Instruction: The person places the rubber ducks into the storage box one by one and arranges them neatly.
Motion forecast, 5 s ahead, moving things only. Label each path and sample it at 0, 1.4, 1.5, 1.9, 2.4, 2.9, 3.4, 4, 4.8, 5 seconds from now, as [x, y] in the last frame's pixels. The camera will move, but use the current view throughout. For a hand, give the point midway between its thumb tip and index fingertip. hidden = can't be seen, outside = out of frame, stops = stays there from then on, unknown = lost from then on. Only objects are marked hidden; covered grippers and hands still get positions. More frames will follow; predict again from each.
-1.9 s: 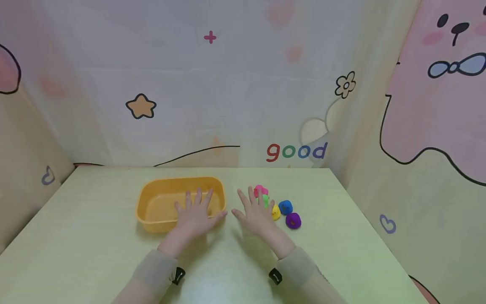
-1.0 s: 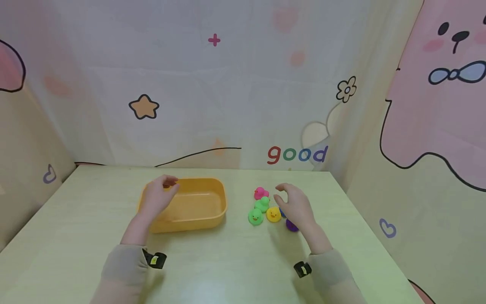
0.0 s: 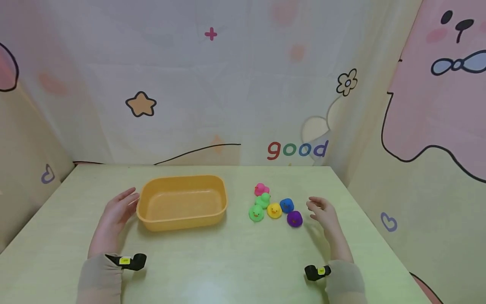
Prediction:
purple rubber duck: [295, 219] [294, 218] [294, 218] [297, 212] [299, 206] [296, 199] [266, 183] [204, 174] [164, 189] [162, 192]
right hand: [307, 197] [293, 212] [293, 212] [295, 206] [297, 202] [295, 195] [267, 180] [209, 173] [172, 186] [168, 190]

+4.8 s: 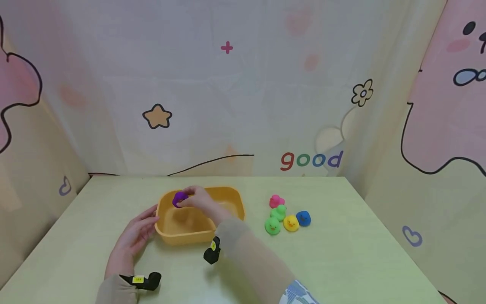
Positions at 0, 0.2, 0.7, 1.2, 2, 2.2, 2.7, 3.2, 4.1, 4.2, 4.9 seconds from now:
purple rubber duck: [180, 199] [177, 203] [174, 210] stops
right hand: [186, 197] [183, 201] [181, 208] [185, 206] [238, 176] [265, 176] [301, 188] [304, 202] [301, 211] [300, 212] [303, 206]

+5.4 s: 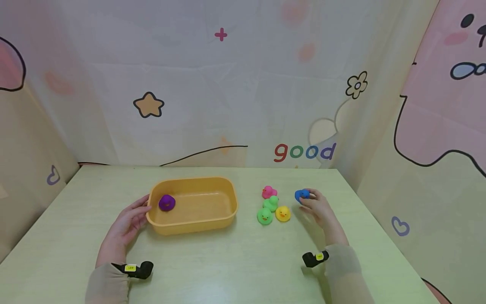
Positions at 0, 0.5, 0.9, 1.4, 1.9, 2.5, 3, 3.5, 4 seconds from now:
blue rubber duck: [302, 196] [301, 192] [286, 180] [250, 172] [209, 174] [186, 189] [184, 197] [186, 200] [187, 201]
right hand: [300, 192] [299, 187] [285, 177] [251, 169] [213, 172] [191, 185] [190, 194] [192, 197] [195, 194]

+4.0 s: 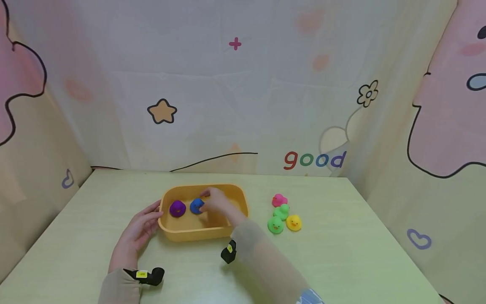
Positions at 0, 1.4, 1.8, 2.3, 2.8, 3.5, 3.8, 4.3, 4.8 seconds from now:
yellow rubber duck: [294, 223] [294, 223] [294, 223] [294, 223] [294, 222] [295, 220] [301, 216] [302, 212] [299, 206]
right hand: [205, 199] [283, 192] [297, 200] [294, 212] [293, 216] [294, 214] [299, 210] [300, 206] [298, 201]

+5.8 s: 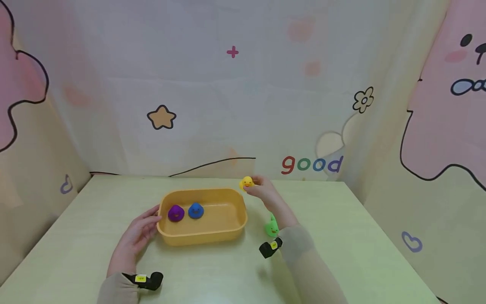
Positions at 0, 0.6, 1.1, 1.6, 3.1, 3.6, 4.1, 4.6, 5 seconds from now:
yellow rubber duck: [247, 183] [228, 190] [218, 200] [216, 206] stops
right hand: [248, 182] [230, 188] [221, 196] [220, 202] [231, 190] [261, 193] [274, 205] [278, 212] [274, 219]

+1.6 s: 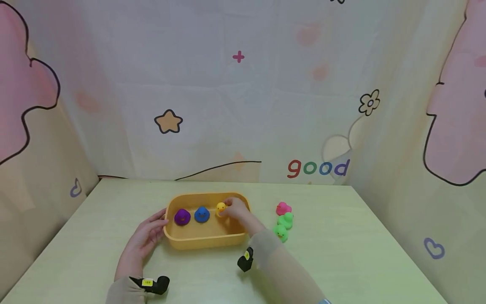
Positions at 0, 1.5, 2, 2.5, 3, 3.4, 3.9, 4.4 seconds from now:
right hand: [226, 206] [237, 193] [268, 196] [281, 208] [284, 216] [281, 222] [280, 227] [281, 227]

